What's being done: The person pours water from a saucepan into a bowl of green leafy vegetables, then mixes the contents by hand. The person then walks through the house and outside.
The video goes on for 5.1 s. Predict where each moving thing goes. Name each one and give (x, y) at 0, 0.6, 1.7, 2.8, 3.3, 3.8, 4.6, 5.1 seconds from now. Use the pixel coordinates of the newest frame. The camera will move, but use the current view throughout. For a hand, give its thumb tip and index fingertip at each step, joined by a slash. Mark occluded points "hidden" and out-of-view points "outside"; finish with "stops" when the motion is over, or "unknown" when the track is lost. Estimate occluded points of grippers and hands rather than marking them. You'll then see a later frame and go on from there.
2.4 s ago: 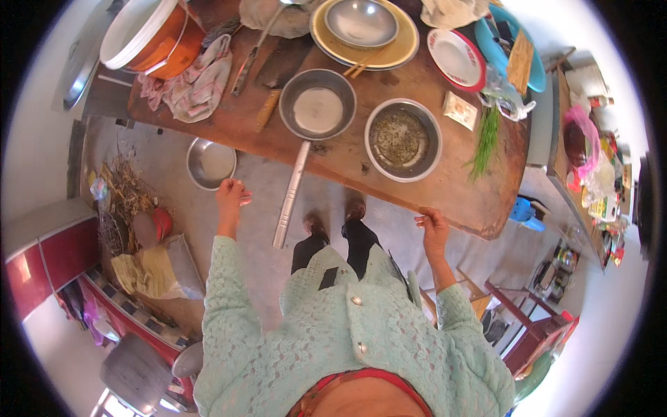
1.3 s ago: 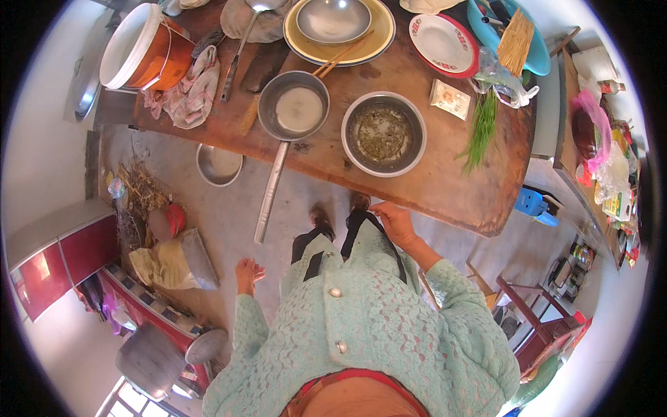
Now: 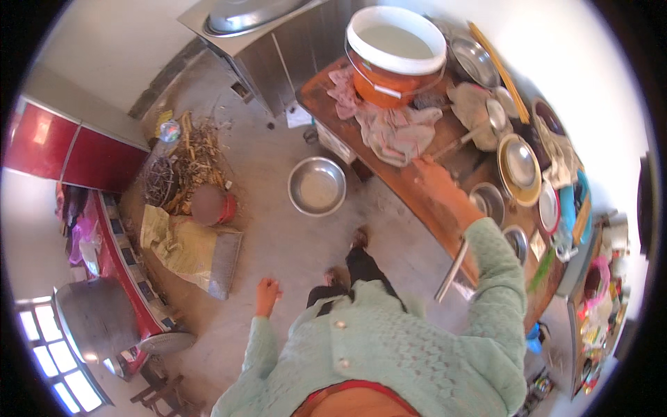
small pink rag: (343, 92) (343, 92) (343, 104) (363, 126) (319, 190) (315, 187) (301, 218) (358, 200)
left hand: (274, 284)/(275, 285) (271, 291)/(271, 292) (402, 82)/(367, 45) (324, 157)/(325, 156) (299, 166)/(308, 167) (302, 179)/(298, 170) (290, 184)/(306, 179) (289, 199)/(303, 199)
right hand: (419, 180)/(415, 162) (350, 123)/(346, 103) (348, 123)/(348, 116) (383, 117)/(380, 118) (292, 190)/(295, 177) (294, 198)/(297, 194) (289, 194)/(289, 173) (361, 203)/(365, 185)

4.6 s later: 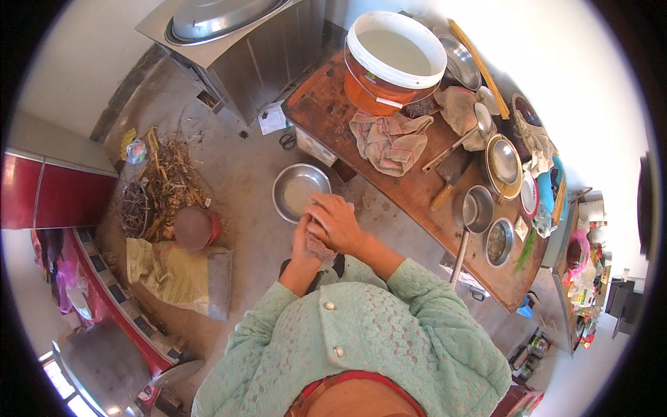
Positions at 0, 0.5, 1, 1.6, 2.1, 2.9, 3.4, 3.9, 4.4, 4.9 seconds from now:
small pink rag: (318, 243) (365, 214) (424, 179) (424, 179) (424, 179) (424, 179) (424, 179) hidden hidden hidden
left hand: (306, 213)/(322, 205) (306, 227)/(318, 223) (320, 251)/(323, 252) (348, 257)/(349, 258) (370, 259)/(370, 262) (405, 342)/(400, 342) (435, 373)/(432, 371) outside (457, 409)/(469, 411) outside
right hand: (313, 228)/(310, 206) (376, 221)/(379, 204) (416, 252)/(420, 238) (406, 306)/(404, 300) (381, 359)/(378, 359) (357, 387)/(354, 384) (375, 394)/(375, 391) (331, 414)/(326, 412) (330, 413)/(327, 409) outside

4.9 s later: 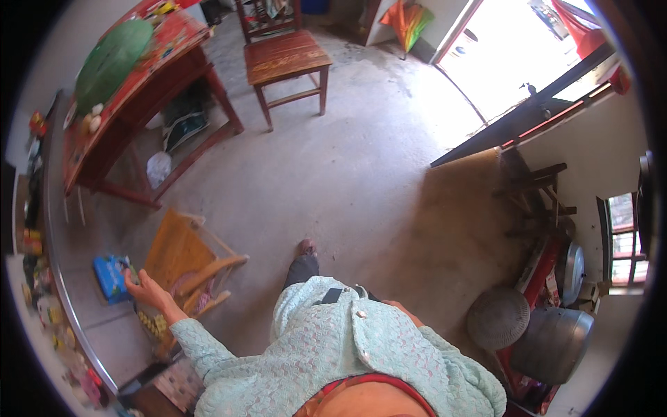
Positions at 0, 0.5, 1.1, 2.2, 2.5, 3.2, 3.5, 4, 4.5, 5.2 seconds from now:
left hand: (141, 274)/(131, 271) (315, 140)/(313, 132) (353, 140)/(348, 137) (394, 70)/(393, 68) (415, 63)/(413, 63) (436, 52)/(432, 53) (451, 55)/(451, 56) (466, 56)/(463, 59) (488, 61)/(489, 61) (513, 74)/(511, 74)
right hand: (380, 305)/(375, 306) (402, 272)/(401, 273) (427, 141)/(426, 140) (461, 98)/(460, 101) (471, 91)/(470, 94) (486, 95)/(484, 98) (502, 90)/(500, 94) (502, 88)/(500, 92) (520, 101)/(518, 103) (536, 101)/(534, 104)

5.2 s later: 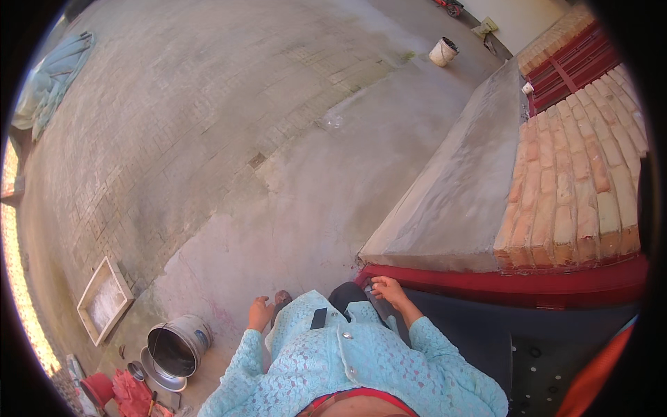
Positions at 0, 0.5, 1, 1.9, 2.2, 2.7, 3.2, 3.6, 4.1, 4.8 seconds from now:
left hand: (274, 304)/(268, 299) (253, 226)/(248, 225) (277, 160)/(273, 162) (330, 90)/(325, 94) (362, 73)/(359, 75) (383, 49)/(379, 51) (393, 56)/(391, 58) (419, 49)/(416, 50) (421, 41)/(419, 43) (439, 44)/(437, 45)
right hand: (375, 284)/(373, 280) (394, 205)/(392, 204) (403, 167)/(401, 169) (432, 111)/(431, 113) (443, 93)/(441, 96) (448, 104)/(446, 106) (463, 71)/(462, 73) (470, 75)/(468, 78) (478, 74)/(476, 77) (485, 65)/(483, 69)

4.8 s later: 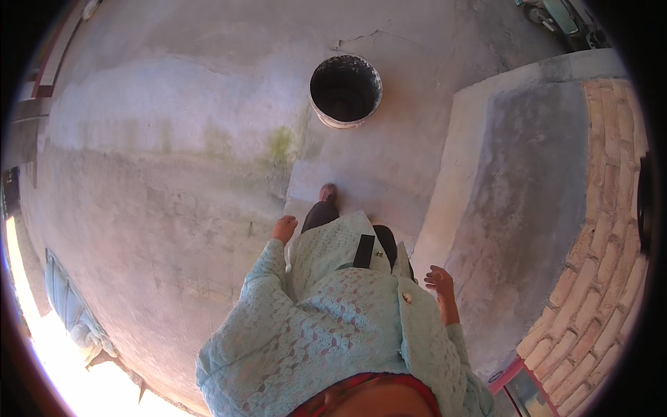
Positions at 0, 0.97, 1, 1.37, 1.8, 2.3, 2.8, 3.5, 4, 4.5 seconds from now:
left hand: (295, 221)/(294, 220) (324, 155)/(321, 155) (325, 150)/(322, 151) (302, 132)/(300, 133) (324, 108)/(322, 111) (349, 93)/(344, 95) (344, 85)/(341, 89) (341, 109)/(338, 112) (358, 102)/(353, 107) (368, 93)/(363, 97)
right hand: (434, 271)/(432, 268) (480, 162)/(475, 160) (481, 161)/(476, 158) (469, 115)/(464, 114) (471, 101)/(467, 101) (474, 94)/(470, 93) (462, 81)/(458, 81) (452, 47)/(448, 47) (459, 54)/(456, 57) (472, 60)/(468, 60)

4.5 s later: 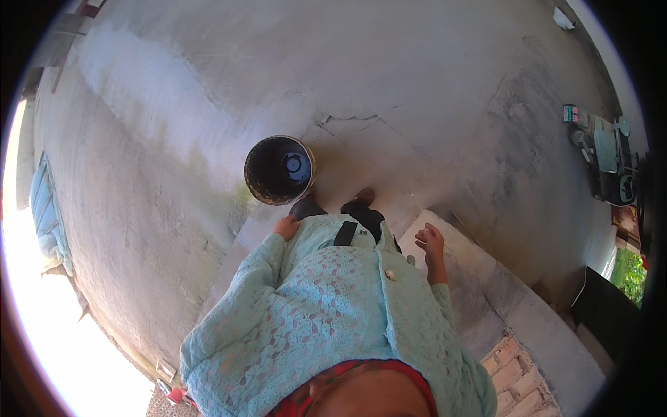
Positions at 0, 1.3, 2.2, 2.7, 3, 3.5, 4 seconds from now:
left hand: (298, 223)/(296, 221) (323, 144)/(321, 145) (400, 64)/(397, 63) (444, 51)/(443, 51) (511, 58)/(507, 59) (535, 81)/(533, 82) (559, 119)/(556, 118)
right hand: (426, 231)/(426, 225) (475, 174)/(474, 172) (507, 160)/(503, 161) (538, 159)/(535, 161) (530, 181)/(527, 183) (552, 193)/(549, 193) (593, 194)/(590, 194)

